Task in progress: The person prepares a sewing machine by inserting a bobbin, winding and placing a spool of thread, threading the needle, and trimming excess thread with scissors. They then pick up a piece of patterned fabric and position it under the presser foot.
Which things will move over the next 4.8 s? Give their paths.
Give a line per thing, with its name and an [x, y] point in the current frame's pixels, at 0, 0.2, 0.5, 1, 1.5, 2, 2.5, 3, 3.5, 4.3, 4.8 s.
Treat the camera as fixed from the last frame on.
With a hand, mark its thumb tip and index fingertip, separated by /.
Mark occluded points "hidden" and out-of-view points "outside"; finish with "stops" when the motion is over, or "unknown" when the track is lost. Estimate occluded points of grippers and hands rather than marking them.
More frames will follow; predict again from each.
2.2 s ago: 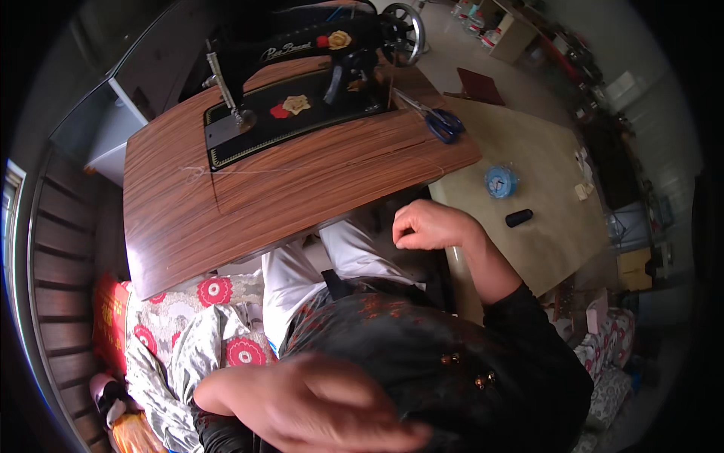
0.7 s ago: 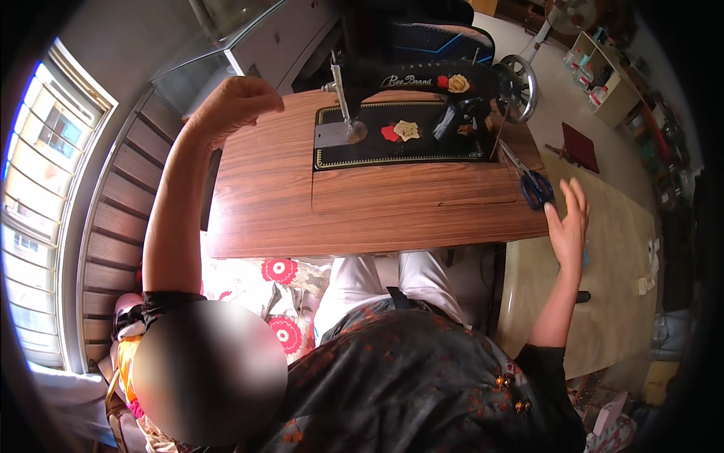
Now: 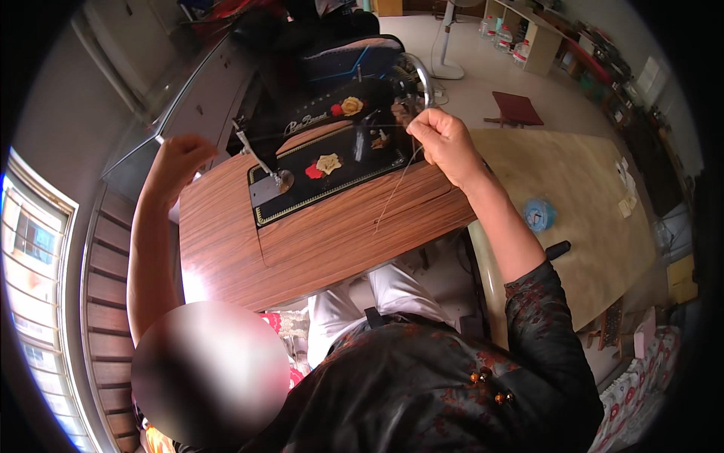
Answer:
thin white thread: [362, 126] [396, 158] [360, 158] [381, 100] [402, 115] [349, 80] [304, 85] [304, 106] [274, 95] [247, 120] [249, 124]
left hand: [213, 150]/[213, 156] [210, 182]/[207, 167] [351, 167]/[356, 164] [369, 81]/[363, 84] [399, 114]/[395, 113] [317, 58]/[312, 56] [265, 88]/[260, 91] [280, 112]/[275, 111] [262, 98]/[260, 98] [228, 131]/[230, 135] [235, 138]/[238, 142]
right hand: [411, 126]/[412, 135] [397, 155]/[406, 159] [368, 158]/[368, 161] [390, 112]/[385, 118] [396, 111]/[392, 116] [394, 113]/[389, 119] [329, 155]/[327, 158] [289, 105]/[280, 100] [276, 157]/[285, 163] [261, 109]/[270, 110] [266, 107]/[271, 107]

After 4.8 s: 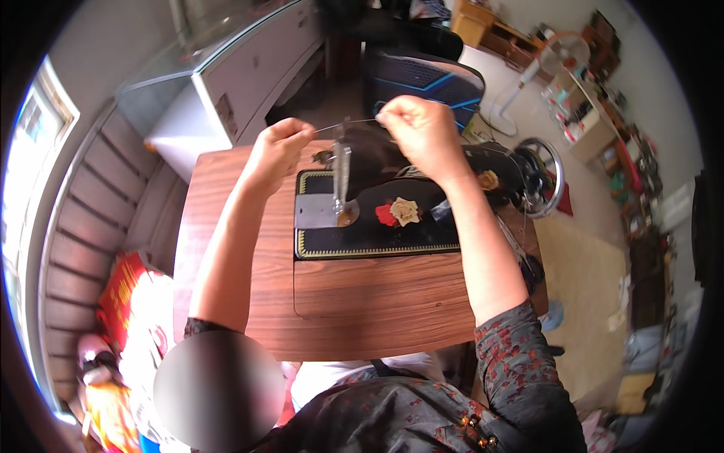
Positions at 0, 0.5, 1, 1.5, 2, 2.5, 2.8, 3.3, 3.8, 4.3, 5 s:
thin white thread: [343, 122] [348, 135] [349, 136] [349, 139] [321, 139] [316, 137] [311, 137] [309, 137] [286, 126] [295, 88] [317, 124]
chrome sewing machine handwheel: [537, 177] [537, 177] [537, 177] [537, 177] [537, 177] [537, 177] [542, 175] [545, 173] [503, 184] hidden hidden
left hand: [311, 129]/[312, 135] [329, 153]/[330, 156] [335, 157]/[341, 158] [336, 161]/[339, 162] [307, 126]/[310, 125] [303, 115]/[310, 117] [296, 114]/[303, 116] [295, 111]/[304, 115] [274, 111]/[281, 119] [207, 118]/[212, 120] [220, 109]/[225, 113]
right hand: [382, 116]/[386, 119] [389, 116]/[395, 117] [390, 115]/[396, 118] [387, 114]/[393, 118] [382, 122]/[387, 123] [525, 104]/[539, 94] [548, 132]/[551, 134] [559, 189]/[558, 179] [270, 114]/[271, 111] [312, 80]/[319, 84] [338, 110]/[339, 110]

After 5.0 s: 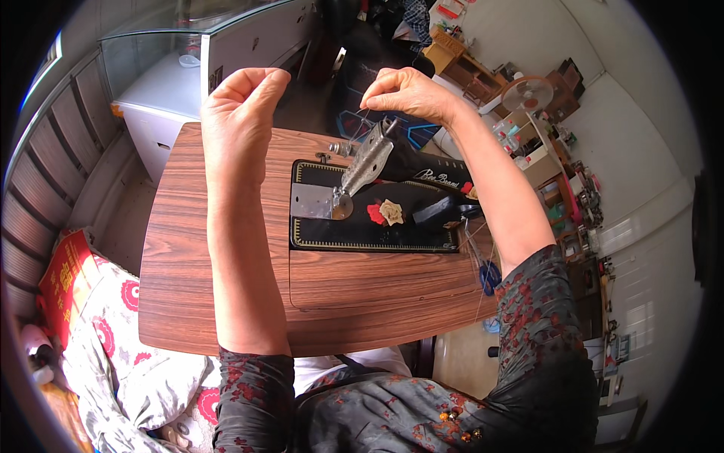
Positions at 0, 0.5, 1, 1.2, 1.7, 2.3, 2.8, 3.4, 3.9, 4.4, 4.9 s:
left hand: [282, 65]/[281, 72] [303, 70]/[304, 78] unknown
right hand: [365, 106]/[364, 107] [368, 110]/[369, 111] [370, 113]/[373, 114] [369, 113]/[372, 114] [365, 118]/[367, 118] [368, 116]/[371, 116] stops

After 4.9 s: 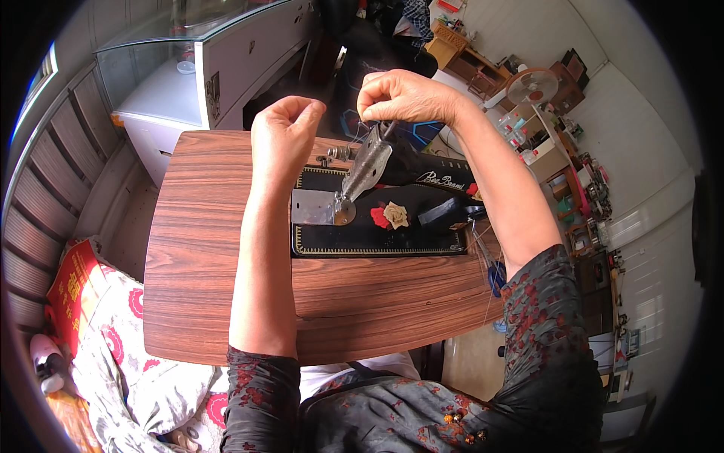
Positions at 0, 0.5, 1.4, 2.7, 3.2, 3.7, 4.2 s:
left hand: [318, 102]/[319, 106] [318, 103]/[318, 106] [320, 105]/[319, 106] [344, 109]/[341, 115] [347, 117]/[342, 122] [334, 115]/[330, 121] [332, 115]/[328, 120]
right hand: [366, 119]/[372, 120] [364, 115]/[369, 117] [362, 116]/[367, 118] [352, 116]/[351, 113] [356, 98]/[355, 101] [357, 103]/[365, 110] [356, 107]/[364, 114]

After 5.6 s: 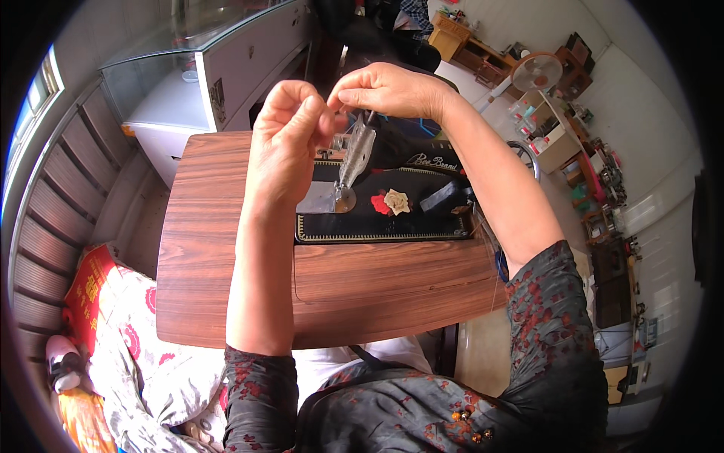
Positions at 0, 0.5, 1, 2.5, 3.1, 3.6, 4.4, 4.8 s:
blue-handled scissors: [499, 260] [499, 260] [499, 260] [499, 260] [499, 260] [499, 260] [499, 252] [528, 263]
thin white thread: [337, 110] [295, 197] [328, 165] [348, 198] [350, 189] [348, 221] [326, 193] [333, 199]
left hand: [310, 90]/[313, 97] [238, 193]/[236, 206] [332, 171]/[328, 179] [340, 275]/[344, 272] [313, 192]/[329, 174] [336, 224]/[342, 219] [327, 215]/[325, 214] [334, 218]/[330, 217]
right hand: [338, 98]/[332, 107] [316, 156]/[348, 157] [326, 140]/[329, 142] [356, 209]/[350, 214] [355, 192]/[354, 194] [348, 228]/[346, 230] [506, 270]/[509, 260] [520, 281]/[520, 271]

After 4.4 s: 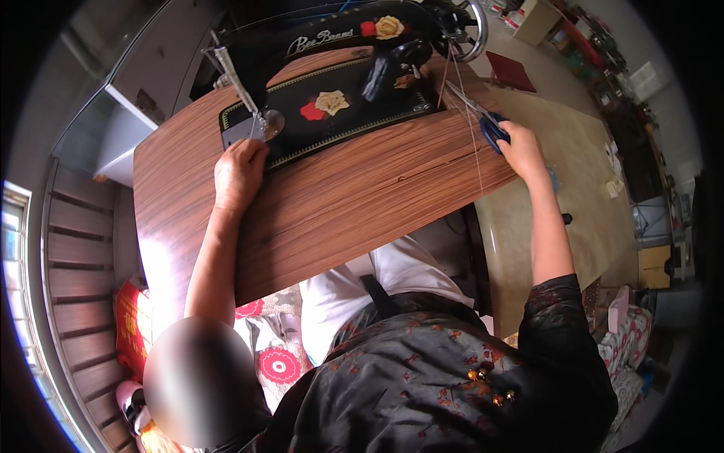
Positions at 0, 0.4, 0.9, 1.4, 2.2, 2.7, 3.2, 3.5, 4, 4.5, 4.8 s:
blue-handled scissors: [485, 120] [522, 122] [349, 199] [309, 180] [319, 184] [315, 184] [319, 186] [320, 189] [329, 180] [342, 178] [331, 178]
left hand: [263, 150]/[262, 150] [270, 149]/[267, 150] [267, 144]/[263, 147] [267, 144]/[265, 144] [267, 144]/[266, 140] [267, 142]/[266, 138] [268, 141]/[269, 139] [270, 139]/[272, 136] [262, 136]/[263, 136] [257, 135]/[258, 135] [253, 132]/[253, 136]
right hand: [501, 139]/[501, 126] [519, 146]/[516, 134] [368, 192]/[342, 241] [307, 164]/[307, 211] [318, 171]/[317, 219] [307, 167]/[313, 206] [317, 190]/[335, 222] [322, 193]/[330, 225] [328, 178]/[323, 224] [347, 188]/[337, 218] [336, 184]/[328, 222]

